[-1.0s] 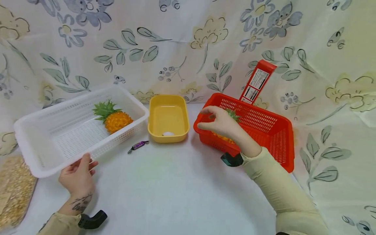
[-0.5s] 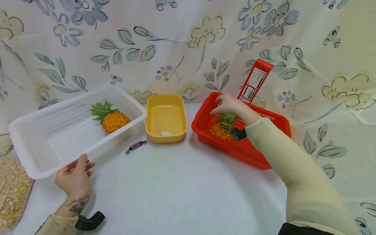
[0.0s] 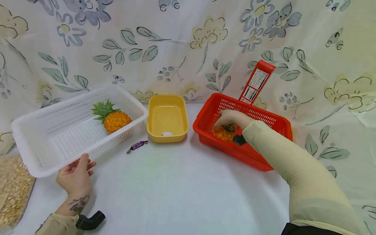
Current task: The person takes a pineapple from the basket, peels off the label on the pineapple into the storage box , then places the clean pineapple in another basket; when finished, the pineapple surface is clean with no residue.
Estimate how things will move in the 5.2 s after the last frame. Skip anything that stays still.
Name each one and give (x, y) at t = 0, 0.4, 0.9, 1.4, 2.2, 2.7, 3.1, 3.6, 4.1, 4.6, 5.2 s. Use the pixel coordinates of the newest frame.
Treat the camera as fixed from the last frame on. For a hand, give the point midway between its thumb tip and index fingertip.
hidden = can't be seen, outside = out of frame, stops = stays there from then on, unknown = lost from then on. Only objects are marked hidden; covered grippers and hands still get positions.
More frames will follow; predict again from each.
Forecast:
small pineapple: (225, 131) (226, 132) (226, 131) (226, 130) (219, 115) (188, 131) (173, 155) (166, 166) (161, 175) stops
left hand: (82, 153) (81, 154) (81, 154) (81, 152) (82, 152) (82, 153) (82, 153) (83, 153) (85, 155) (116, 155) (135, 156)
right hand: (215, 122) (214, 125) (214, 128) (215, 127) (209, 112) (177, 133) (163, 163) (158, 179) (164, 190) (165, 191) (162, 193)

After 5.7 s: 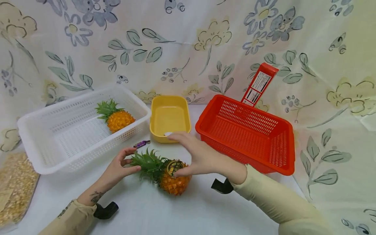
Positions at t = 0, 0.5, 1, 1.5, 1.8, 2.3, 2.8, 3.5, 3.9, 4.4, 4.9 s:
small pineapple: (166, 174) (167, 174) (166, 172) (166, 159) (165, 155) stops
round pineapple label sticker: (175, 168) (176, 169) (175, 164) (174, 152) (173, 146) (173, 146) (173, 146) (173, 146) (174, 147) (174, 145) (162, 95)
left hand: (137, 159) (137, 161) (136, 167) (137, 157) (137, 153) stops
right hand: (169, 158) (184, 170) (180, 170) (180, 157) (179, 151) (180, 139) (173, 141) (174, 142) (178, 144) (180, 147) (168, 98)

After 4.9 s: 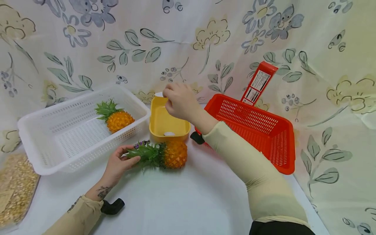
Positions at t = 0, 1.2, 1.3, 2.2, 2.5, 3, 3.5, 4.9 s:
round pineapple label sticker: (160, 95) (175, 131) stops
left hand: (136, 154) (135, 154) (135, 154) (135, 153) (133, 151) (151, 153) (176, 150) (181, 163)
right hand: (167, 98) (170, 108) (173, 106) (207, 145) (213, 141) stops

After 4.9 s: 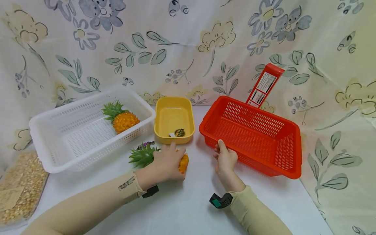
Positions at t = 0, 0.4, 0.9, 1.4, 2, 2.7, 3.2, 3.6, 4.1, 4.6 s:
small pineapple: (167, 161) (159, 172) (148, 184) (149, 183) (149, 183) (149, 181) (116, 131) (86, 112) (89, 137) (89, 137)
left hand: (185, 165) (171, 183) (153, 203) (159, 183) (156, 186) (152, 188) (119, 136) (89, 108) (87, 116) (100, 118)

